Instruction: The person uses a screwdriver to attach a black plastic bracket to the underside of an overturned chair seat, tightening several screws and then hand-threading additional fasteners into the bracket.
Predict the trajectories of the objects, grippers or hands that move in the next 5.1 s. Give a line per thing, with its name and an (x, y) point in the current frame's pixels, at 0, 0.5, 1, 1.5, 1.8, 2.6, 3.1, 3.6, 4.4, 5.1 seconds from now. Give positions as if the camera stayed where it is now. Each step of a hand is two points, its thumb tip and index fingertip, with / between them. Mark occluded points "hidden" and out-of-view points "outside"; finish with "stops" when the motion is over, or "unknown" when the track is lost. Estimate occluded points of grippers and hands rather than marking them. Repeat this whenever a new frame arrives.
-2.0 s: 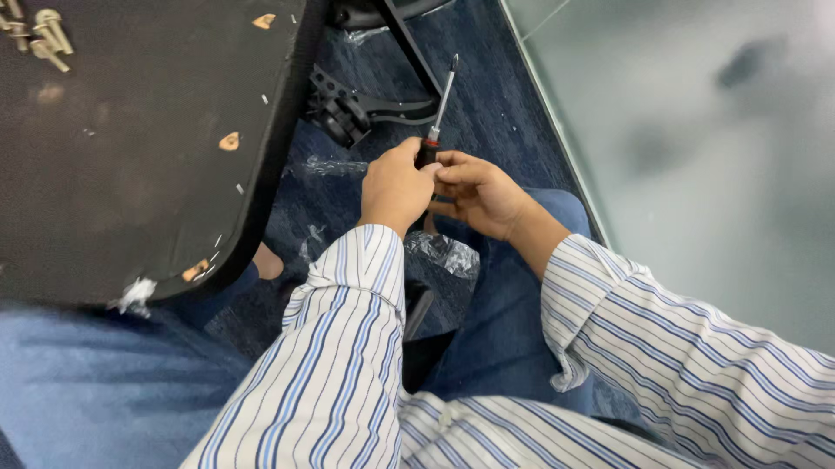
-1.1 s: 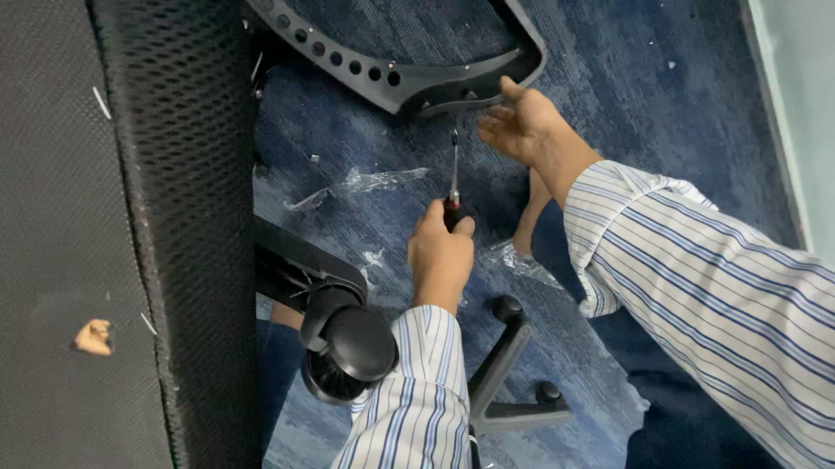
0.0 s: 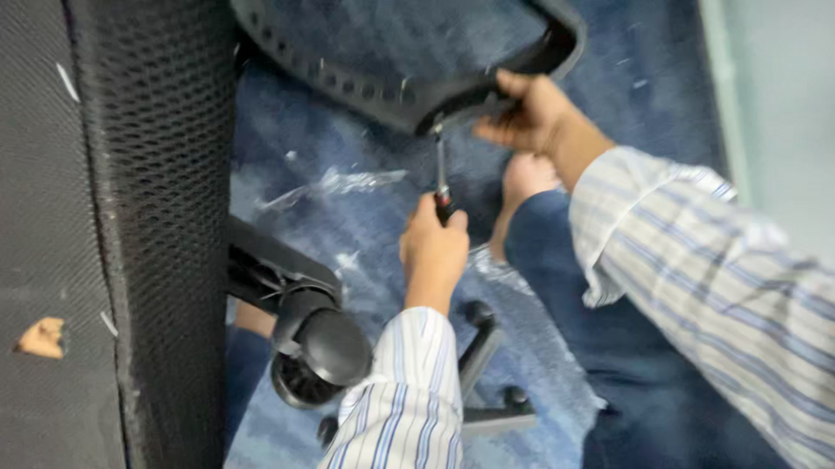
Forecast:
red and black screwdriver: (442, 195) (542, 157) outside outside outside outside outside outside outside outside
black plastic armrest bracket: (437, 89) (549, 152) outside outside outside outside outside outside hidden hidden
black chair seat: (85, 234) (85, 234) (85, 234) (85, 234) (85, 234) outside (14, 168) (54, 245) outside outside
left hand: (463, 213)/(446, 202) (616, 177)/(552, 187) outside outside outside outside outside outside outside outside
right hand: (504, 75)/(488, 89) (549, 205)/(566, 183) outside outside outside outside outside outside outside outside

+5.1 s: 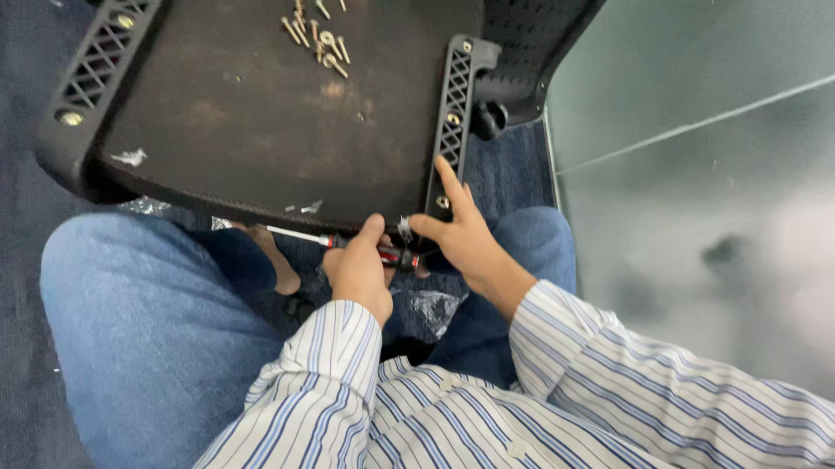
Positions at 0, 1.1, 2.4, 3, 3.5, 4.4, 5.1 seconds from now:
red and black screwdriver: (335, 242) (310, 206) (314, 171) (391, 196) (448, 179) (463, 198) (465, 202)
black plastic armrest bracket: (451, 130) (423, 152) (437, 176) (433, 161) (430, 159) (440, 173) (444, 175)
black chair seat: (287, 85) (261, 101) (320, 168) stops
left hand: (372, 218)/(370, 229) (342, 223)/(311, 219) (347, 185)/(329, 175) (420, 208)/(405, 202) (402, 202)/(387, 181) (426, 275)/(406, 230) (434, 268)/(404, 228)
right hand: (412, 225)/(437, 158) (407, 223)/(436, 185) (415, 231)/(408, 219) (407, 232)/(405, 204) (442, 223)/(439, 193) (438, 222)/(436, 204) (443, 221)/(459, 184)

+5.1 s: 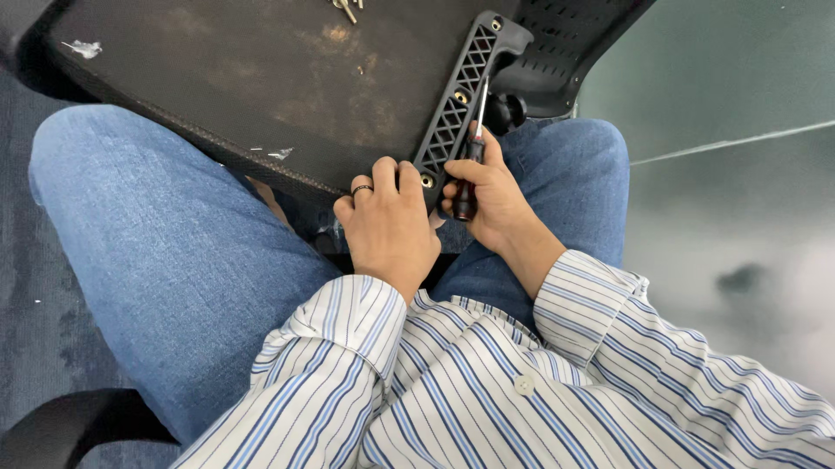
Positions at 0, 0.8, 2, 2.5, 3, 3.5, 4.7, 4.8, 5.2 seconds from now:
left hand: (434, 219)/(404, 169) (433, 227)/(405, 163) (437, 224)/(419, 172) (443, 220)/(429, 170) (435, 206)/(437, 178) (409, 210)/(393, 174) (418, 212)/(403, 175) (425, 213)/(407, 181) (466, 129)/(446, 116)
right hand: (450, 165)/(472, 121) (452, 169)/(474, 127) (464, 165)/(472, 132) (469, 162)/(466, 131) (472, 157)/(476, 131) (443, 169)/(463, 125) (440, 147)/(455, 152) (439, 145)/(455, 151) (461, 150)/(468, 141)

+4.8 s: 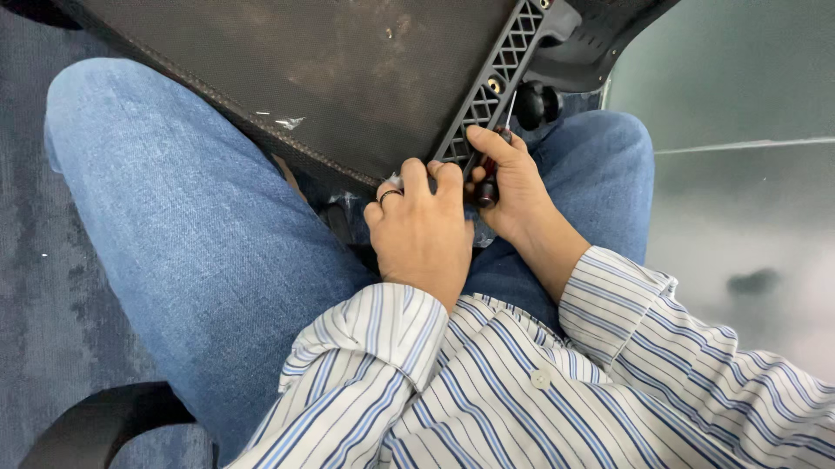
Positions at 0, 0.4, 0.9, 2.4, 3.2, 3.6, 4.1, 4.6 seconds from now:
red and black screwdriver: (504, 137) (522, 129) (524, 130) (526, 135) (522, 129) (522, 130) (529, 131) (509, 128)
black plastic armrest bracket: (491, 94) (511, 84) (508, 88) (527, 79) (522, 75) (521, 75) (509, 92) (494, 83)
left hand: (455, 212)/(438, 176) (512, 119)/(490, 100) (520, 126)/(483, 105) (509, 115)/(489, 82) (505, 113)/(488, 85) (499, 114)/(489, 88) (454, 134)/(419, 83) (450, 208)/(419, 134)
right hand: (475, 130)/(490, 135) (498, 137)/(504, 123) (494, 136)/(506, 122) (491, 145)/(507, 125) (488, 139)/(501, 124) (487, 142)/(501, 125) (487, 133)/(507, 125) (473, 118)/(494, 119)

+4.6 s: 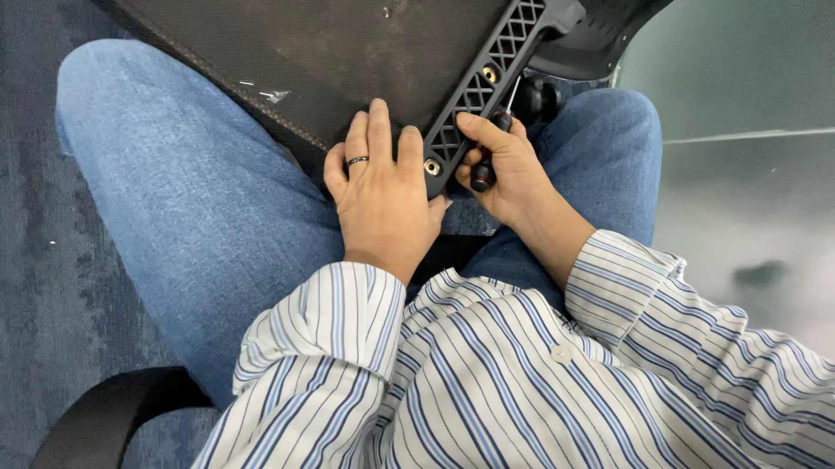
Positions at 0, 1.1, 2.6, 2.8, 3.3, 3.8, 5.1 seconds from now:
red and black screwdriver: (500, 125) (482, 135) outside outside stops
black plastic armrest bracket: (484, 82) (472, 79) (459, 62) (458, 60) (460, 61) (463, 59) (461, 49)
left hand: (444, 204)/(412, 132) (440, 182)/(423, 122) (435, 163)/(417, 114) (434, 162)/(415, 111) (435, 162)/(419, 112) (434, 160)/(418, 107) (424, 150)/(412, 98)
right hand: (465, 117)/(486, 118) (456, 111)/(472, 122) outside outside outside outside outside

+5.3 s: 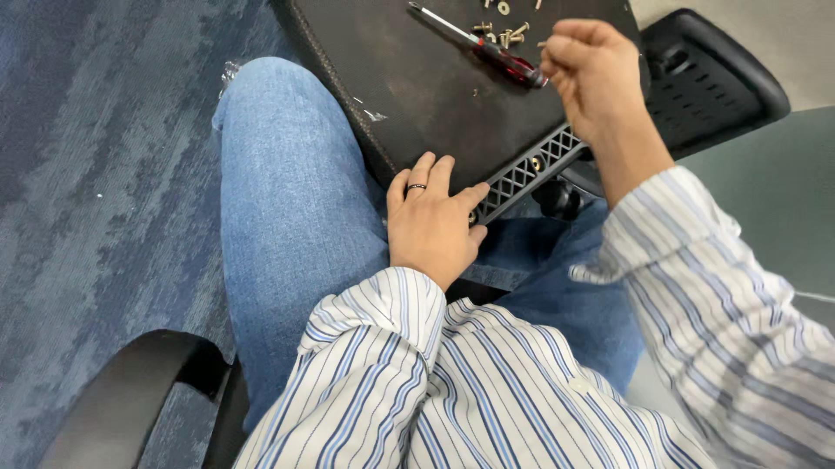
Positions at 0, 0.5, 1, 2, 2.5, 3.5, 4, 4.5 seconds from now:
brass screw: (543, 44) (494, 201) (477, 222) (473, 218) (477, 221) (473, 221) hidden hidden
left hand: (481, 233)/(484, 187) (484, 238)/(466, 187) (478, 241)/(462, 191) stops
right hand: (557, 44)/(562, 32) (497, 212)/(499, 195) (486, 228)/(487, 217) (482, 224)/(489, 216) (485, 226)/(486, 218) (485, 227)/(487, 219) (481, 227)/(477, 216) (480, 220)/(481, 211)

